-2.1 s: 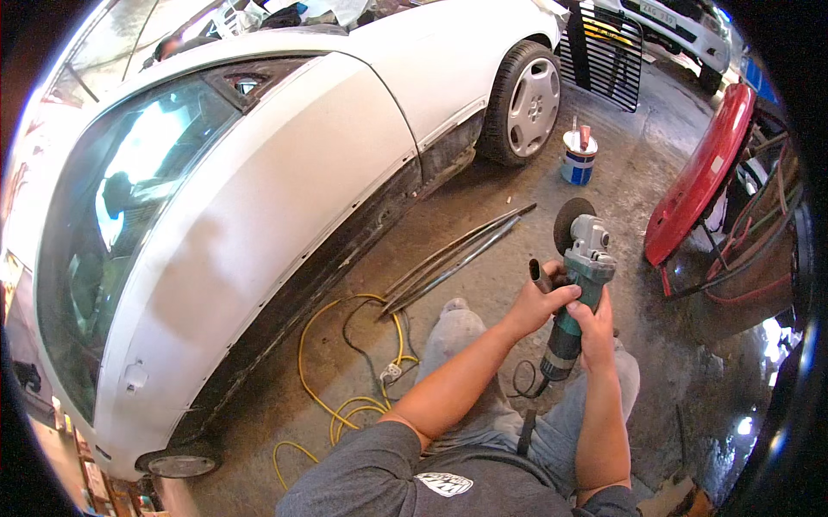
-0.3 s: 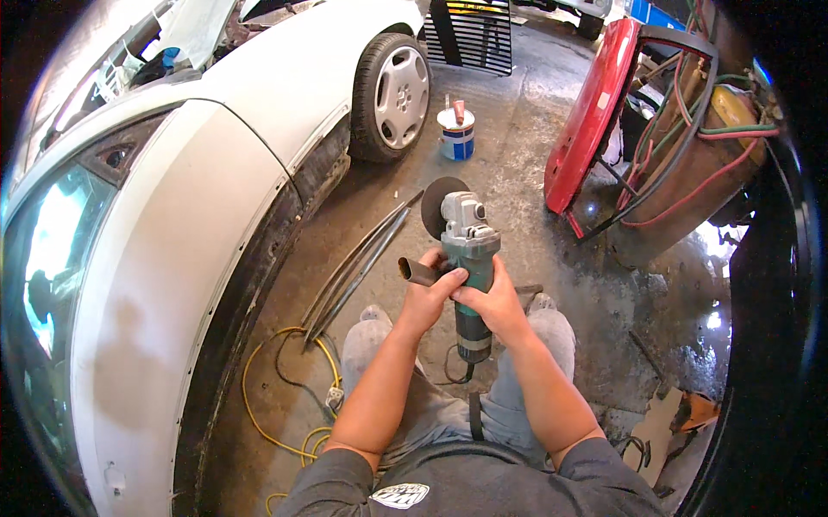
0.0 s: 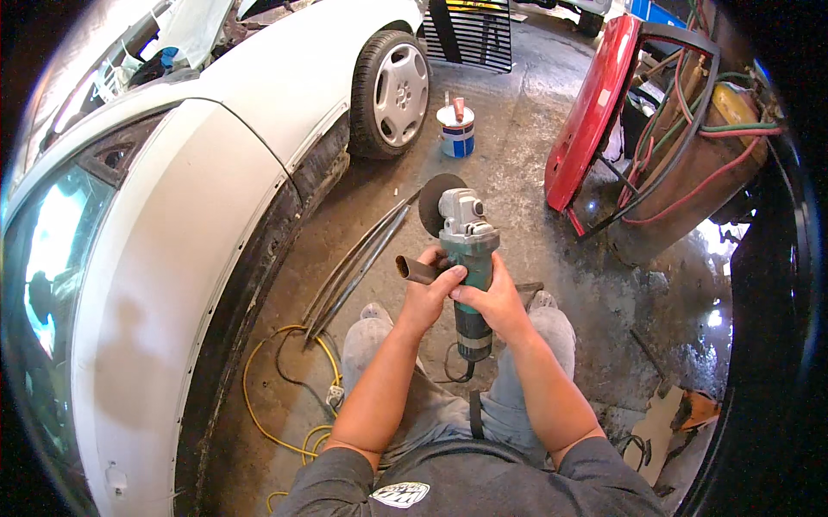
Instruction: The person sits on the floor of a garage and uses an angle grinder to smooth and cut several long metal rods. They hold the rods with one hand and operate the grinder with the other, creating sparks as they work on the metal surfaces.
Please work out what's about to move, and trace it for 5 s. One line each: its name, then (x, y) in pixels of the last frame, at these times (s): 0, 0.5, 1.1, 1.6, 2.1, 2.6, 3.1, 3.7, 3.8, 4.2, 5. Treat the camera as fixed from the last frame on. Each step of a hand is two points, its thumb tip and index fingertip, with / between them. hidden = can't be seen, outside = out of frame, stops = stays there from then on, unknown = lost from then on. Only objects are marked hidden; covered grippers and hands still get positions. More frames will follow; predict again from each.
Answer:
green angle grinder: (470, 265) (469, 267) (469, 270) (464, 268) (462, 269) (505, 258) (468, 317) (481, 318) (476, 317) (453, 316) (487, 315)
long flat metal strip: (446, 277) (443, 281) (441, 281) (438, 279) (437, 279) (424, 284) (435, 298) (433, 278) (438, 281) (428, 283) (429, 281)
left hand: (459, 268)/(455, 253) (446, 264)/(445, 254) (447, 266)/(447, 252) (443, 262)/(445, 257) (439, 256)/(445, 255) (352, 242)/(367, 245) (306, 260)/(321, 260) (275, 260)/(296, 258) (270, 265)/(291, 262) (278, 265)/(296, 259) (280, 269)/(295, 261)
right hand: (453, 292)/(465, 253) (456, 296)/(464, 253) (455, 298)/(465, 253) (448, 293)/(460, 253) (442, 292)/(462, 252) (483, 267)/(500, 250) (455, 323)/(470, 309) (471, 323)/(489, 311) (465, 323)/(486, 311) (442, 328)/(464, 306) (474, 320)/(487, 310)

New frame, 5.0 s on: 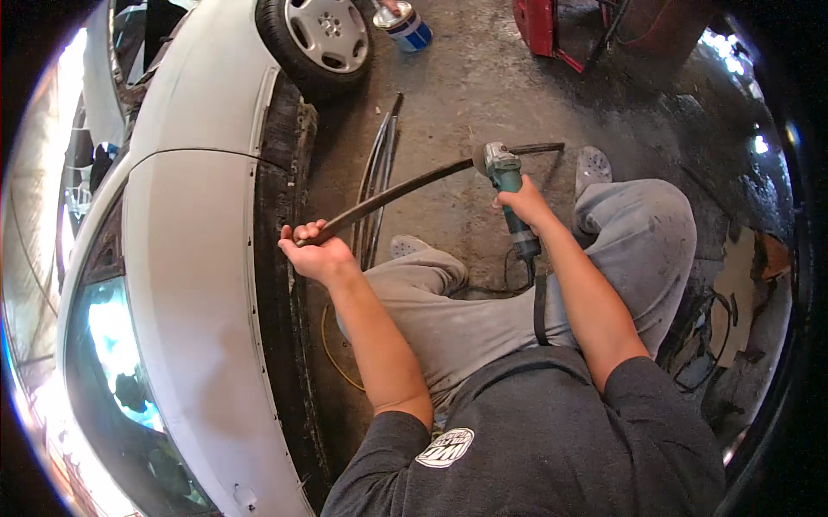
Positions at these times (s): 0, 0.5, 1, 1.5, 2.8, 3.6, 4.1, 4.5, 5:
green angle grinder: (510, 190) (427, 220) (514, 184) (431, 214) (468, 201) (463, 208) (521, 182) (510, 193) (483, 203)
long flat metal strip: (424, 180) (422, 172) (424, 173) (427, 165) (408, 174) (411, 168) (427, 164) (424, 170) (413, 181)
left hand: (276, 243)/(284, 228) (271, 240)/(281, 221) (271, 239)/(281, 221) (270, 229)/(279, 213) (266, 221)/(277, 205) (261, 229)/(278, 205) (251, 238)/(280, 207) (254, 223)/(280, 205) (259, 220)/(283, 204)
right hand: (496, 200)/(509, 184) (430, 247)/(439, 197) (499, 195)/(512, 174) (435, 243)/(446, 193) (463, 227)/(475, 180) (460, 239)/(474, 186) (512, 196)/(523, 169) (501, 215)/(517, 174) (476, 227)/(488, 181)

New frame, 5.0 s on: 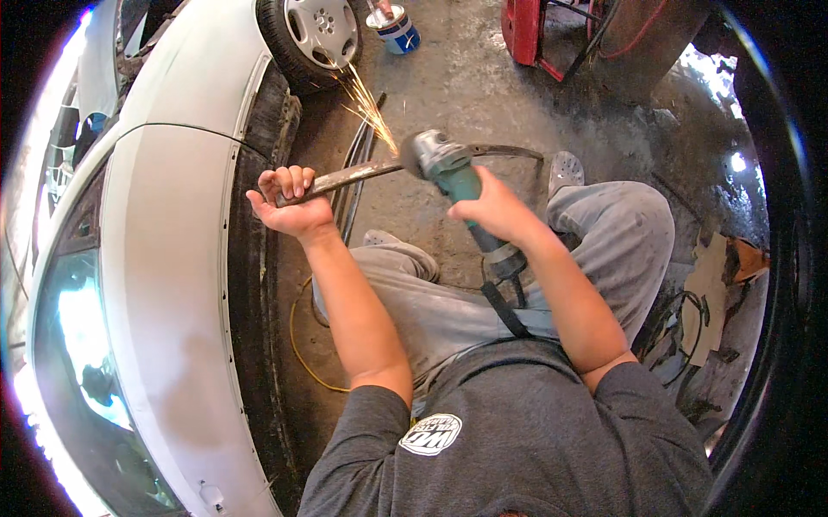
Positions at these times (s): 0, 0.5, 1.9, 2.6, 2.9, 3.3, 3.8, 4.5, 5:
green angle grinder: (463, 190) (509, 181) (440, 197) (530, 179) (527, 185) (506, 191) (423, 209) (513, 190) (424, 212)
long flat metal strip: (397, 164) (413, 158) (401, 161) (418, 164) (421, 168) (416, 170) (426, 172) (414, 172) (427, 173)
left hand: (243, 193)/(270, 177) (238, 204)/(265, 172) (256, 171)/(274, 179) (244, 179)/(273, 166) (250, 184)/(274, 182) (256, 191)/(275, 189) (258, 196)/(277, 193) stops
right hand: (456, 211)/(468, 171) (499, 192)/(513, 172) (438, 224)/(452, 175) (517, 186)/(531, 174) (513, 192)/(526, 180) (494, 204)/(509, 187) (426, 235)/(436, 187) (501, 202)/(517, 182) (428, 238)/(439, 189)

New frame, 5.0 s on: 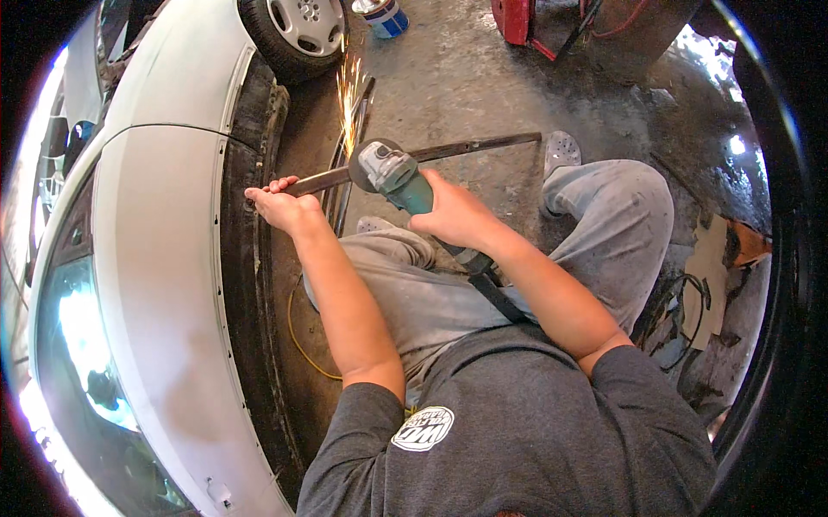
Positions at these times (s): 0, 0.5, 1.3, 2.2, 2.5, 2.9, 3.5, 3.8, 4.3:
green angle grinder: (414, 196) (505, 170) (426, 189) (457, 183) (424, 187) (504, 178) (496, 175) (486, 177) (407, 195)
long flat metal strip: (417, 156) (405, 156) (407, 160) (398, 167) (409, 164) (411, 165) (400, 159) (393, 163) (396, 165)
left hand: (245, 193)/(262, 185) (244, 190)/(263, 183) (243, 188)/(262, 183) (246, 170)/(262, 174) (247, 169)/(262, 177) (253, 159)/(260, 172) (245, 168)/(252, 183) (249, 173)/(252, 185) (252, 179)/(256, 192)
right hand: (418, 224)/(428, 173) (492, 185)/(511, 158) (424, 216)/(438, 169) (453, 207)/(465, 171) (422, 216)/(433, 173) (492, 189)/(505, 169) (484, 184)/(499, 168) (472, 188)/(487, 169) (407, 221)/(419, 175)

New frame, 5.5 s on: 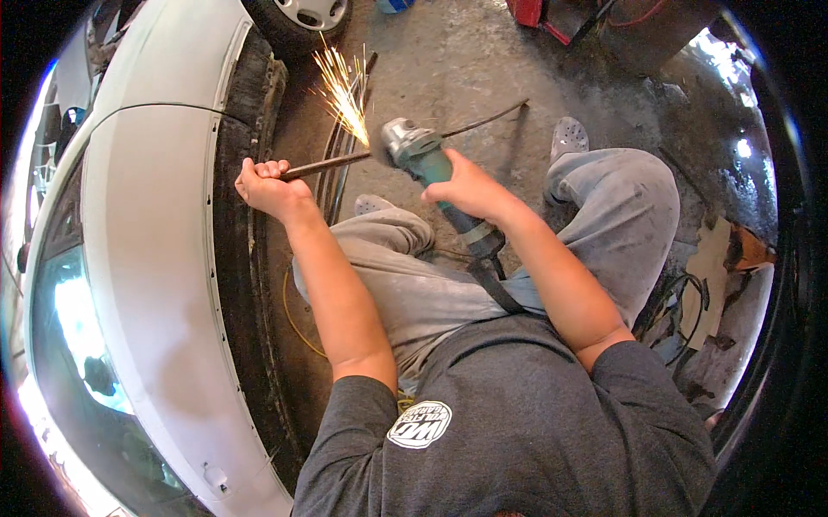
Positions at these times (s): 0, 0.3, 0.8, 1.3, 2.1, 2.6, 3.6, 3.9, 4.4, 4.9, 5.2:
green angle grinder: (435, 173) (492, 158) (424, 174) (483, 158) (446, 167) (466, 159) (462, 152) (402, 157) (495, 136) (392, 135) (228, 222)
long flat metal strip: (388, 151) (395, 147) (406, 147) (396, 147) (385, 150) (393, 142) (389, 143) (410, 133) (399, 136) (380, 154) (364, 181)
left hand: (245, 159)/(248, 173) (244, 158)/(247, 172) (245, 158)/(251, 174) (242, 158)/(249, 172) (242, 159)/(250, 172) (234, 167)/(255, 182) (234, 171)/(260, 187) (238, 167)/(262, 184) (239, 167)/(260, 187) (304, 151)/(287, 143) (356, 168)/(332, 133)
right hand: (427, 197)/(437, 161) (478, 171)/(488, 153) (417, 206)/(428, 162) (470, 175)/(479, 157) (436, 189)/(445, 159) (452, 180)/(462, 155) (453, 173)/(462, 150) (400, 194)/(408, 155) (481, 155)/(496, 138) (441, 131)/(458, 102) (367, 140)/(388, 93)

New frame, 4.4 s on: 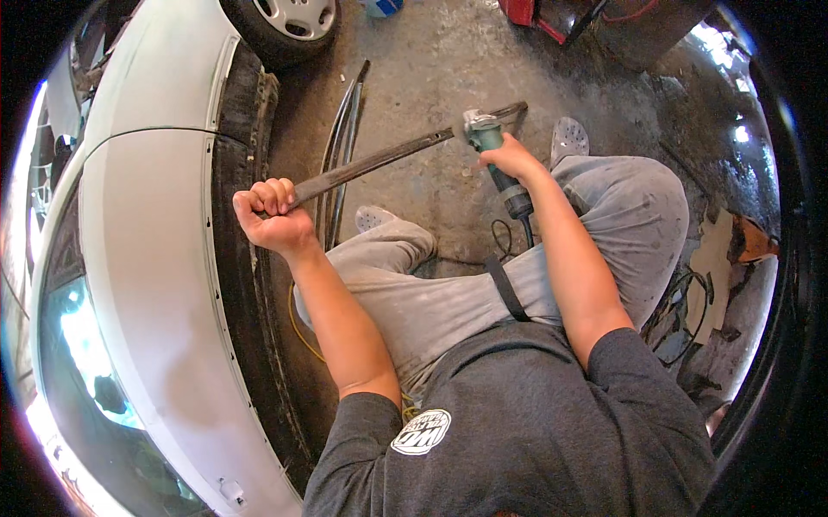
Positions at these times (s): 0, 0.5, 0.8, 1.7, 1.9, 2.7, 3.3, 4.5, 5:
green angle grinder: (493, 151) (413, 167) (273, 244) (447, 20) (474, 78) (441, 162) (455, 170) (471, 177) (471, 177)
long flat metal strip: (395, 154) (376, 179) (361, 210) (363, 159) (364, 140) (312, 138) (304, 130) (399, 61) (420, 51)
left hand: (235, 196)/(258, 214) (298, 179)/(281, 172) (352, 196)/(324, 164) (257, 138)/(256, 132) (242, 115)/(245, 110) (215, 94)/(229, 88) (212, 110)/(228, 104) (186, 207)/(190, 195) (203, 201)/(208, 186)
right hand: (480, 162)/(494, 143) (437, 149)/(453, 116) (361, 168)/(379, 115) (593, 11)/outside (595, 62)/(517, 45) (492, 183)/(489, 152) (499, 197)/(492, 162) outside/(557, 12) outside

